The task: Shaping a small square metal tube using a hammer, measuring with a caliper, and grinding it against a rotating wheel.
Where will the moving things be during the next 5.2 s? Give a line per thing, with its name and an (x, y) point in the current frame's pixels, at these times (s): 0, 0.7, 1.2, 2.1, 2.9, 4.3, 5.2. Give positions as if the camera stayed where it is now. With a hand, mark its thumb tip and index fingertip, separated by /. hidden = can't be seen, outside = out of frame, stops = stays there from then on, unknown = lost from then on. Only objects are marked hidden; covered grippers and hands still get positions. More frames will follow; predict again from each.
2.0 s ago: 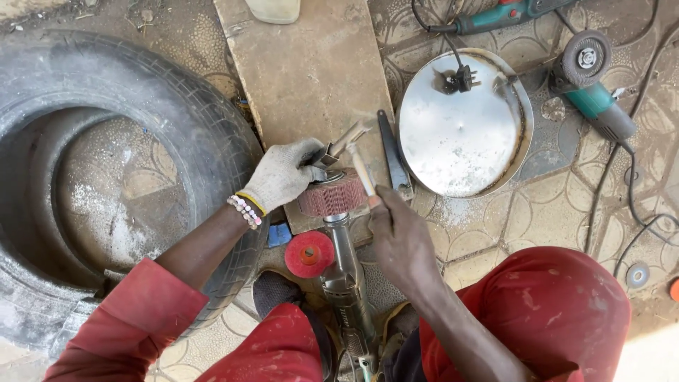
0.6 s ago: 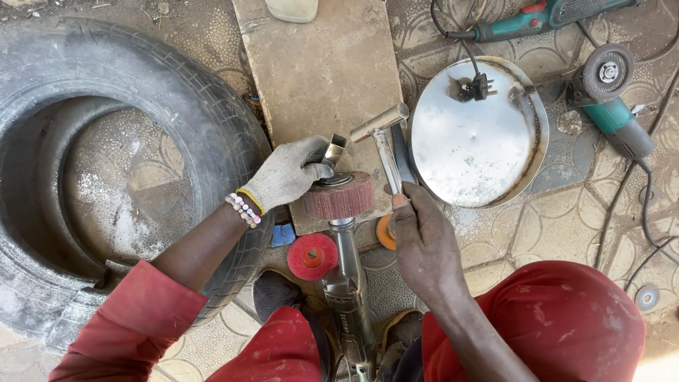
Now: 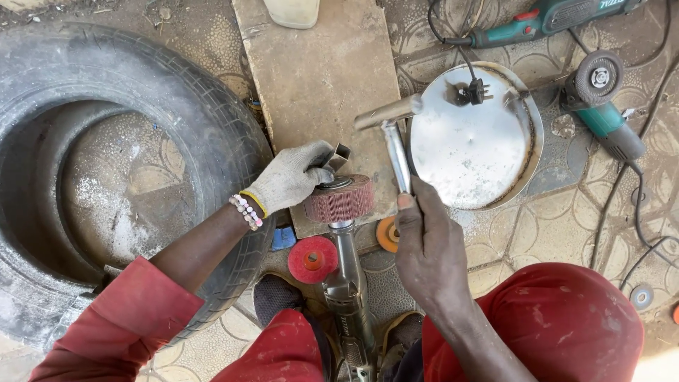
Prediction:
metal T-shaped hammer: (395, 146) (398, 150) (399, 155) (377, 164) (389, 154) (398, 153) (381, 159)
left hand: (335, 172)/(337, 158) (329, 174)/(332, 161) (327, 171)/(321, 162) (326, 174)/(327, 163) (328, 178)/(325, 166) (330, 174)/(331, 162) (329, 176)/(331, 165)
right hand: (406, 206)/(396, 187) (409, 208)/(398, 188) (414, 202)/(408, 185) (390, 209)/(395, 184) (394, 206)/(397, 182) (407, 197)/(391, 187) (396, 205)/(398, 186)

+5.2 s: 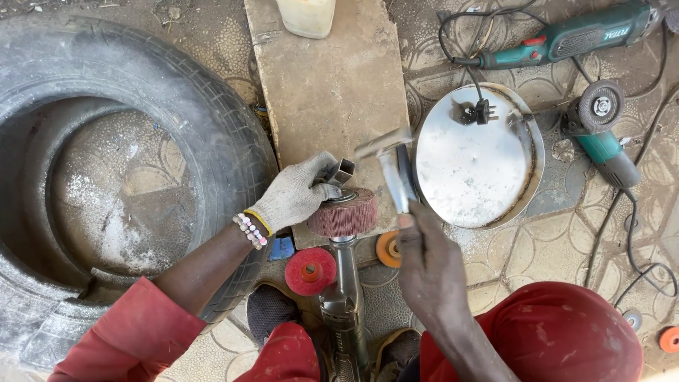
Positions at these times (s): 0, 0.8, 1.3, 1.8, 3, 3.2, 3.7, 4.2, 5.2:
metal T-shaped hammer: (390, 175) (375, 184) (404, 170) (439, 159) (390, 174) (390, 174) (390, 175) (383, 182) (417, 173)
left hand: (335, 188)/(337, 177) (337, 188)/(334, 177) (334, 190)/(332, 179) (335, 182)/(329, 171) (333, 188)/(348, 166) (333, 188)/(350, 167) (333, 191)/(350, 174) (337, 190)/(337, 176) (332, 187)/(332, 175)
right hand: (406, 223)/(405, 203) (403, 229)/(404, 205) (409, 227)/(406, 200) (446, 208)/(423, 212) (404, 219)/(397, 210) (406, 220)/(402, 207) (402, 225)/(402, 205) (400, 228)/(399, 212) (422, 231)/(413, 205)

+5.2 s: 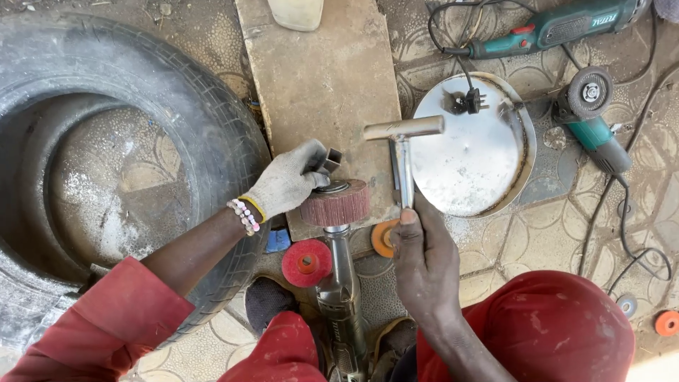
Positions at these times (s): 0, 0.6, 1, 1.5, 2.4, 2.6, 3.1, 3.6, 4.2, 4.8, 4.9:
metal T-shaped hammer: (404, 162) (399, 161) (386, 164) (361, 175) (376, 148) (375, 148) (376, 163) (373, 157) (357, 177) (372, 167) (387, 152)
right hand: (409, 218)/(402, 194) (407, 208)/(387, 192) (398, 210)/(381, 195) (379, 217)/(378, 202) (403, 194)/(391, 178) (401, 186)/(387, 181) (404, 203)/(393, 194) (393, 209)/(386, 172) (380, 225)/(376, 195) (389, 222)/(387, 190) (392, 223)/(393, 185)

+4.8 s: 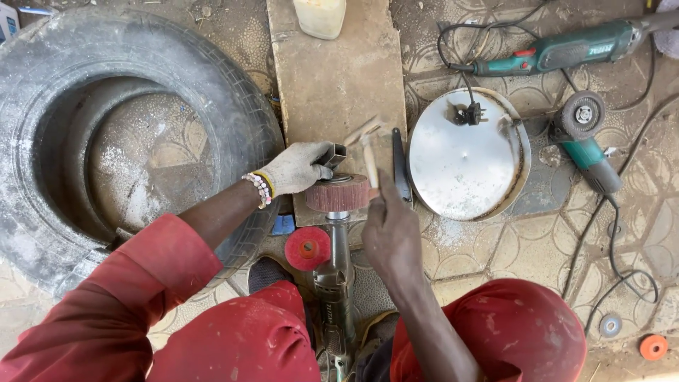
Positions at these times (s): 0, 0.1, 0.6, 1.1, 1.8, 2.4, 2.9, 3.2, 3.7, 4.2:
metal T-shaped hammer: (369, 157) (383, 145) (402, 137) (397, 135) (387, 136) (348, 158) (355, 156) (356, 159) (350, 169) (345, 170)
small square metal tube: (334, 156) (334, 157) (320, 140) (315, 153) (312, 156) (317, 159) stops
left hand: (331, 170)/(332, 159) (331, 170)/(331, 159) (326, 159)/(329, 143) (323, 168)/(325, 145) (326, 169)/(328, 151) (321, 172)/(321, 151) (322, 171)/(323, 151) (323, 171)/(324, 152) (323, 174)/(324, 155) (319, 177)/(322, 158)
right hand: (379, 206)/(381, 179) (382, 206)/(386, 175) (407, 188)/(408, 159) (405, 183)/(402, 160) (403, 184)/(398, 161) (375, 198)/(365, 170) (376, 206)/(371, 175) (375, 206)/(371, 176) (372, 213)/(367, 179) (368, 206)/(373, 173)

